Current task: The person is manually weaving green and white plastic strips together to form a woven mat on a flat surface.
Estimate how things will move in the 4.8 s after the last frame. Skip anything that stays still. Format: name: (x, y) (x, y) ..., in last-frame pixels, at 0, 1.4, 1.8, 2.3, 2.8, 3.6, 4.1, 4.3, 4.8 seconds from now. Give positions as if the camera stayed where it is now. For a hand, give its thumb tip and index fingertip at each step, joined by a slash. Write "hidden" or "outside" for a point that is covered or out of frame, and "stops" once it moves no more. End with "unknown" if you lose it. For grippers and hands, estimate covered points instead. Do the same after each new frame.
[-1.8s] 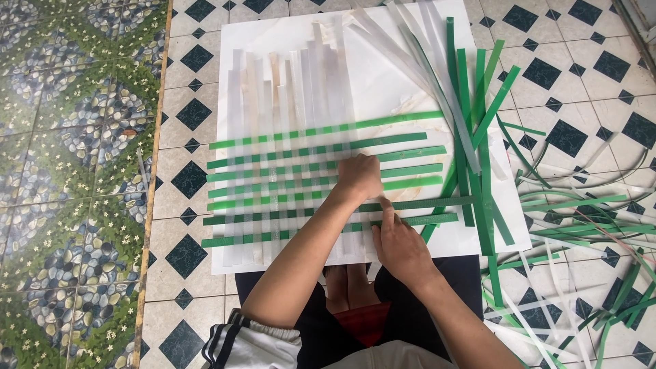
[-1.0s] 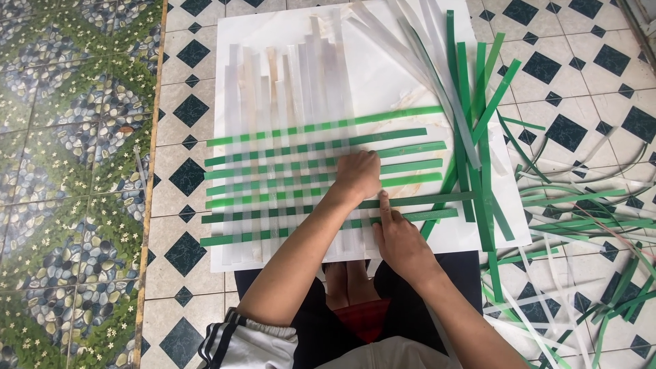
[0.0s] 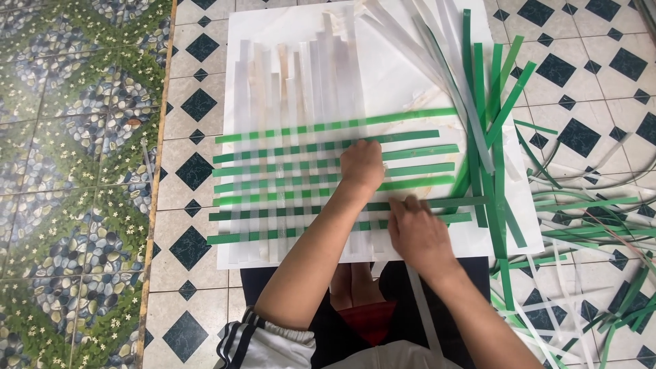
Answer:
translucent beige-white plastic strip: (409, 264) (413, 259) (411, 257) (411, 253) (410, 252) (407, 246) (407, 241) (406, 240) (404, 229)
left hand: (375, 167)/(375, 162) (371, 160)/(371, 160) (383, 166)/(380, 152) (389, 151)/(384, 151) (387, 151)/(385, 150) (381, 134)/(365, 126) (380, 127)/(366, 116) (384, 132)/(367, 112) (387, 135)/(362, 109)
right hand: (391, 220)/(392, 199) (391, 197)/(392, 170) (389, 197)/(392, 171) (391, 198)/(391, 173) (390, 199)/(394, 172) (394, 197)/(391, 170) (395, 197)/(392, 169) (396, 196)/(392, 168) (394, 200)/(394, 173)

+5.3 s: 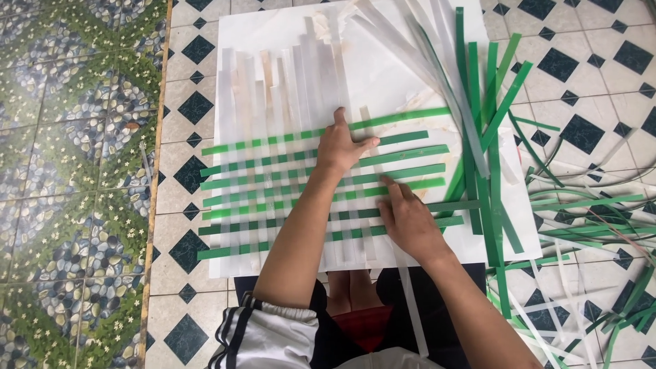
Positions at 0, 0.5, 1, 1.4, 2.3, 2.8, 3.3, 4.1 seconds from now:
translucent beige-white plastic strip: (393, 225) (384, 207) (377, 183) (371, 166) (368, 148) (367, 152) (367, 150) (359, 150)
left hand: (375, 138)/(342, 111) (365, 133)/(340, 109) (369, 135)/(342, 104) (365, 130)/(344, 106) (371, 135)/(346, 110) (367, 223)/(339, 172) (363, 240)/(349, 179) (366, 244)/(346, 176)
right hand: (381, 204)/(383, 177) (371, 205)/(374, 175) (374, 205)/(376, 178) (377, 203)/(372, 181) (377, 209)/(377, 178) (386, 198)/(381, 179) (379, 251)/(375, 188) (366, 254)/(364, 190)

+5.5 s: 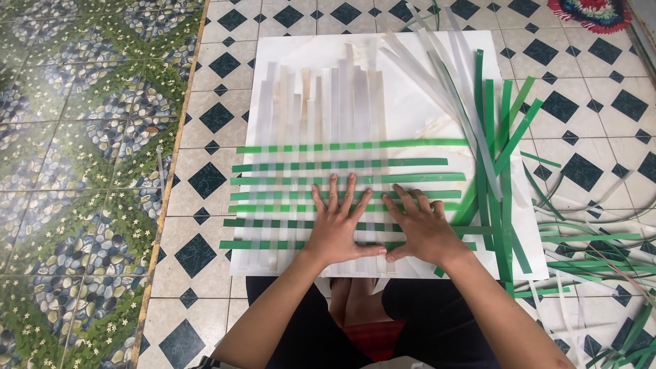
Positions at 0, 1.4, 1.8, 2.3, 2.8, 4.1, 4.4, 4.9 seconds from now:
translucent white plastic strip: (475, 118) (475, 118) (477, 114) (473, 102) (519, 78) (390, 174) stops
left hand: (388, 253)/(372, 190) (379, 238)/(368, 186) (378, 236)/(368, 189) (376, 233)/(366, 188) (373, 231)/(364, 186) stops
right hand: (384, 262)/(384, 200) (530, 227)/(536, 234) (492, 182)/(510, 172) (492, 187)/(504, 179) (520, 200)/(536, 193) (399, 259)/(399, 244) (394, 255)/(398, 243) (398, 274)/(402, 257)

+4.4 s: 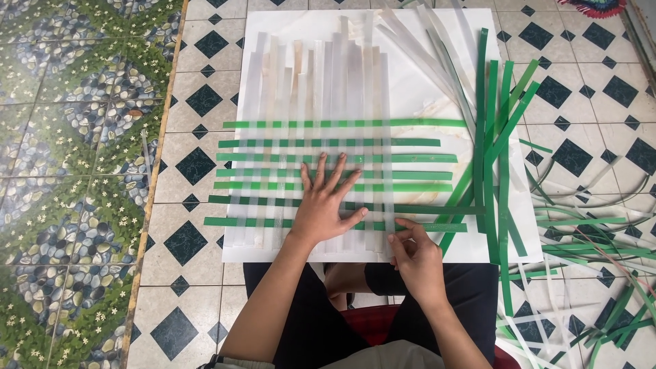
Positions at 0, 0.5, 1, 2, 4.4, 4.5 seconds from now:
right hand: (392, 239)/(396, 227) (396, 258)/(400, 241) (394, 258)/(399, 247) unknown

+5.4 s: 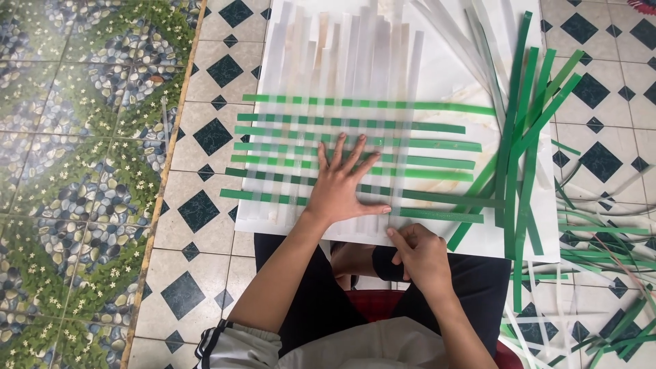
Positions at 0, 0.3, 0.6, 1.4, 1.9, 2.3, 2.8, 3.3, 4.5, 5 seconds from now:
translucent white plastic strip: (406, 133) (432, 159) (417, 188) (409, 296) (464, 272) (453, 276) (432, 275) (427, 275) stops
left hand: (389, 213)/(380, 152) (390, 210)/(382, 153) (391, 178)/(385, 145) (432, 300)/(445, 302) (404, 202)/(407, 189) (408, 211)/(405, 193) (407, 212)/(405, 185) (414, 212)/(409, 184) (410, 191)/(412, 169) (406, 187)/(410, 168)
right hand: (390, 232)/(397, 247) (424, 271)/(420, 279) (460, 331)/(455, 323) (430, 330)/(430, 307) (472, 304)/(470, 270) (453, 294)/(455, 260) (425, 280)/(430, 249) (420, 277)/(428, 246) (418, 259)/(423, 230) (417, 256)/(420, 223)

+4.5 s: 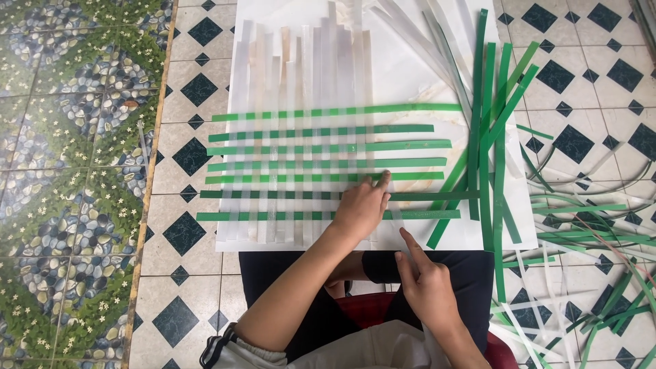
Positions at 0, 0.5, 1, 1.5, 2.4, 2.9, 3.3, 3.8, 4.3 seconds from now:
translucent white plastic strip: (413, 272) (411, 270) (407, 266) (403, 262) (398, 245) (398, 245) (398, 246) (395, 243) (400, 234)
left hand: (387, 193)/(387, 171) (383, 189)/(385, 170) (382, 190)/(387, 170) (383, 193)/(386, 162) (389, 179)/(381, 162) (384, 183)/(382, 158) (385, 183)/(382, 153) (384, 175)/(381, 142) (378, 151)/(379, 138)
right hand: (399, 260)/(402, 231) (399, 257)/(398, 224) (394, 253)/(397, 219) (390, 243)/(392, 209) (390, 243)/(391, 208) (389, 243)/(392, 209) (389, 243)/(392, 209) (383, 237)/(391, 204) (407, 289)/(411, 253)

